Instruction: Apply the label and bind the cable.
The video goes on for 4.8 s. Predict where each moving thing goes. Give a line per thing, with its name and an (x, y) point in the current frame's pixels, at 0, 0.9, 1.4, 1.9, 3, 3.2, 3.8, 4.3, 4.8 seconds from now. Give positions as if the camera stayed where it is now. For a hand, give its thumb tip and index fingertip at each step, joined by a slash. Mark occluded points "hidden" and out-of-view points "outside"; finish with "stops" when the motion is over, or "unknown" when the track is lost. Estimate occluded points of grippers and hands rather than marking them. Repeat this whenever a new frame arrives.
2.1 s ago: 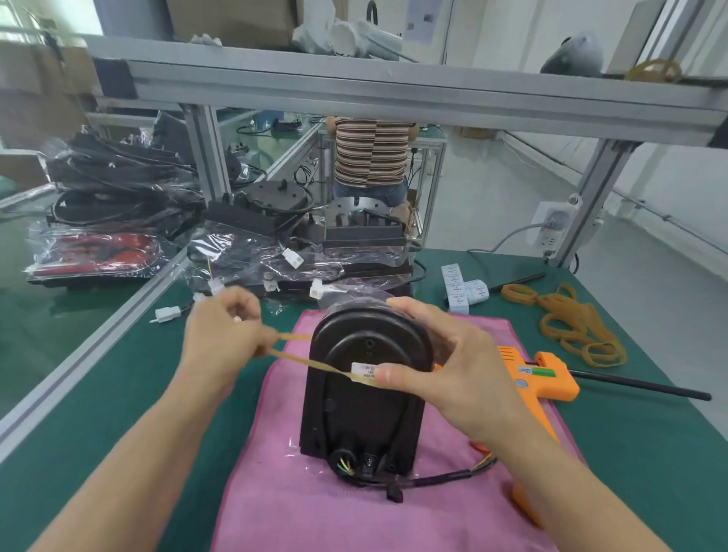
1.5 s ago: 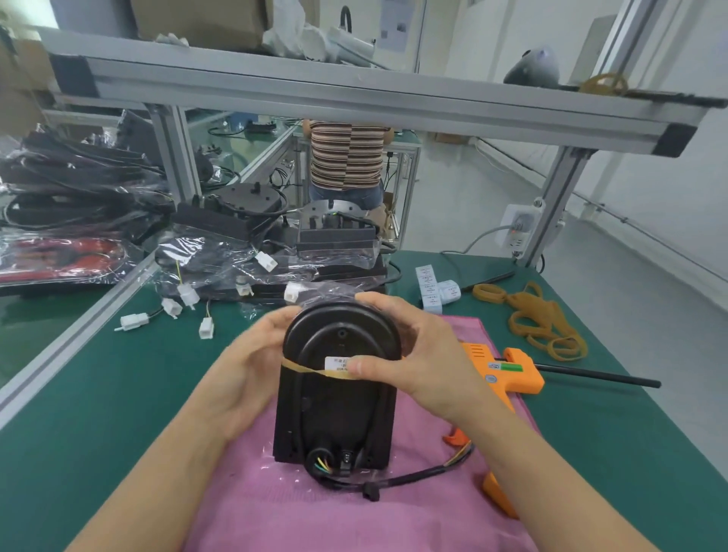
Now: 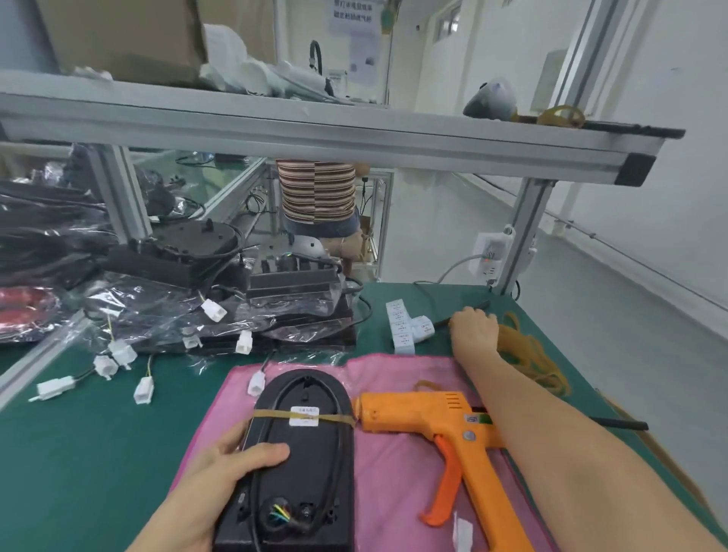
black device with cable: (293, 464) (283, 472) (267, 451) (279, 447) (295, 443) (299, 447) (331, 397) (370, 391) (347, 444)
tan rubber band: hidden outside outside (392, 500) (356, 477) (356, 477) (352, 455) (369, 482) (332, 474)
left hand: (288, 464)/(296, 412) (270, 510)/(288, 449) (239, 474)/(250, 444) (267, 489)/(267, 412) (277, 487)/(284, 399) outside/(292, 408) (328, 482)/(319, 506) outside (233, 529)/outside
right hand: (462, 322)/(457, 319) outside outside (361, 479)/(360, 483) (315, 476)/(305, 484) (318, 478)/(304, 475) (311, 442)/(309, 449) (381, 411)/(369, 437) (377, 495)/(360, 482)

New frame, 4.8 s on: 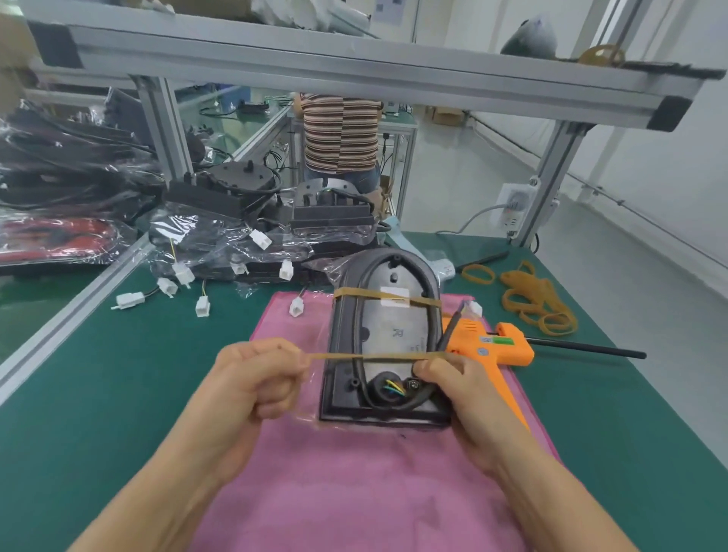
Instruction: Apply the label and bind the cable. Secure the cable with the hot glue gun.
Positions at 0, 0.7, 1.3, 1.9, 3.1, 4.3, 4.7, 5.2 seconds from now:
black device with cable: (387, 339) (379, 361) (362, 372) (344, 378) (343, 379) (324, 362) (323, 361) (315, 354)
tan rubber band: (375, 357) (377, 361) (353, 355) stops
orange hot glue gun: (483, 347) (483, 347) (483, 347) (474, 341) (483, 307) (457, 274) (460, 264) (444, 267)
left hand: (308, 375)/(293, 391) (299, 389)/(306, 375) (351, 374)/(348, 344) (342, 372)/(336, 356) (343, 371)/(334, 358) (321, 341)/(318, 334) stops
right hand: (412, 373)/(395, 370) (415, 377)/(400, 370) (387, 345)/(368, 361) (468, 358)/(466, 344) (474, 344)/(446, 336) (448, 320)/(425, 317) (453, 291)/(440, 308) (442, 301)/(433, 315)

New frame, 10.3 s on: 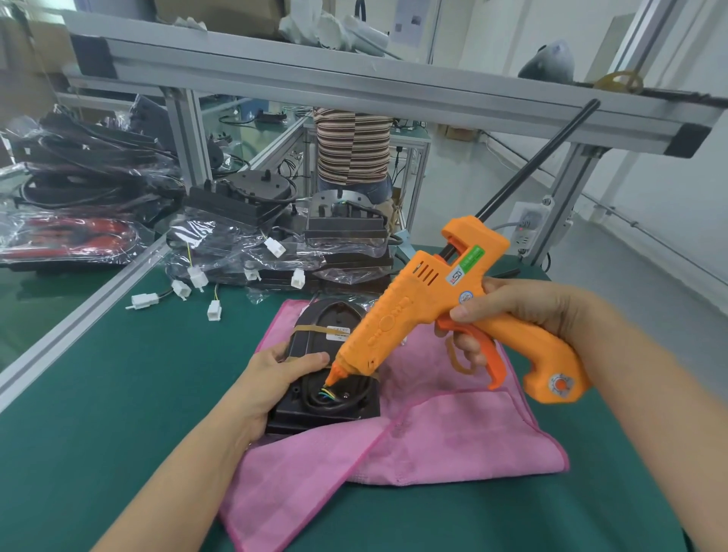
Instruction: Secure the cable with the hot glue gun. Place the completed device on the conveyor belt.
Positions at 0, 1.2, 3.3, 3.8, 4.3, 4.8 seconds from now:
black device with cable: (324, 369) (322, 372) hidden (26, 329) outside outside
orange hot glue gun: (452, 293) (529, 297) (439, 316) stops
left hand: (328, 360)/(326, 352) (327, 384)/(322, 353) unknown
right hand: (447, 322)/(434, 334) (509, 308)/(490, 322) unknown

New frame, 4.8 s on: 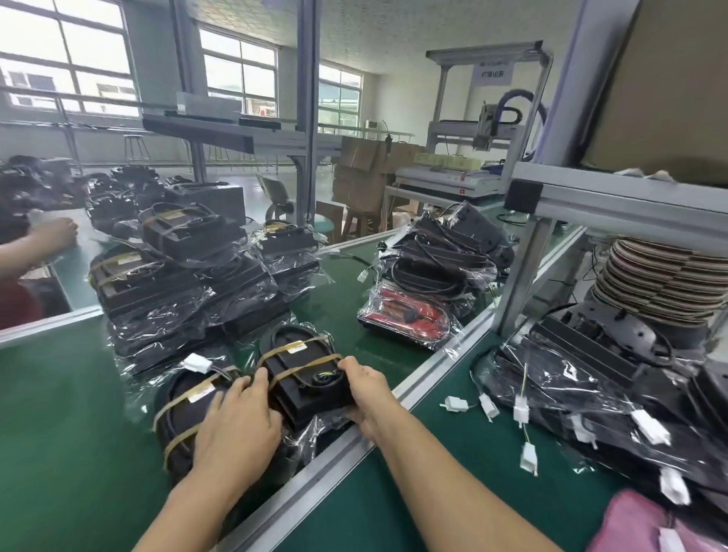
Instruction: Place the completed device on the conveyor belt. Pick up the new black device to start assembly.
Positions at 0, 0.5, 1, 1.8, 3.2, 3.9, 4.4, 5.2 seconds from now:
black device with cable: (597, 341) (597, 341) (597, 341) (606, 341) (703, 401) outside outside outside
left hand: (264, 397)/(257, 353) (287, 452)/(276, 380) (297, 421)/(300, 363) (594, 299)/(547, 308) (654, 426)/(656, 358) outside outside outside
right hand: (334, 365)/(333, 372) (331, 365)/(327, 381) (360, 361)/(362, 375) (624, 352)/(663, 347) outside outside outside outside

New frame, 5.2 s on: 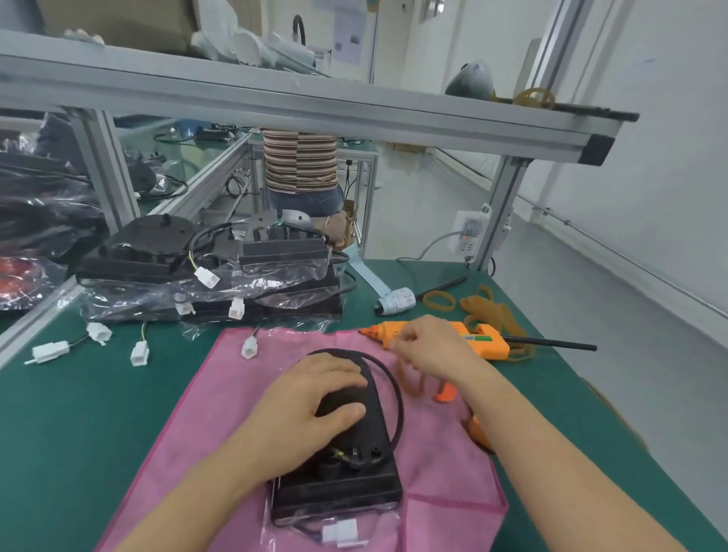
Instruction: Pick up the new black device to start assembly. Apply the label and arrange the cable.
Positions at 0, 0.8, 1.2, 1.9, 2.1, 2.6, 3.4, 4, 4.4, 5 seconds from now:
black device with cable: (336, 438) (351, 360) (351, 360) (351, 360) (351, 360) (351, 360) (351, 360) (351, 360) (351, 360) (336, 430)
strip of white labels: (388, 295) (365, 268) (368, 271) (375, 276) (379, 279) (397, 304) (388, 311) stops
small white label: hidden hidden hidden hidden hidden hidden (398, 300) (330, 383) stops
left hand: (364, 406)/(373, 386) (366, 342)/(386, 335) unknown
right hand: (393, 344)/(406, 362) (375, 277)/(377, 275) unknown

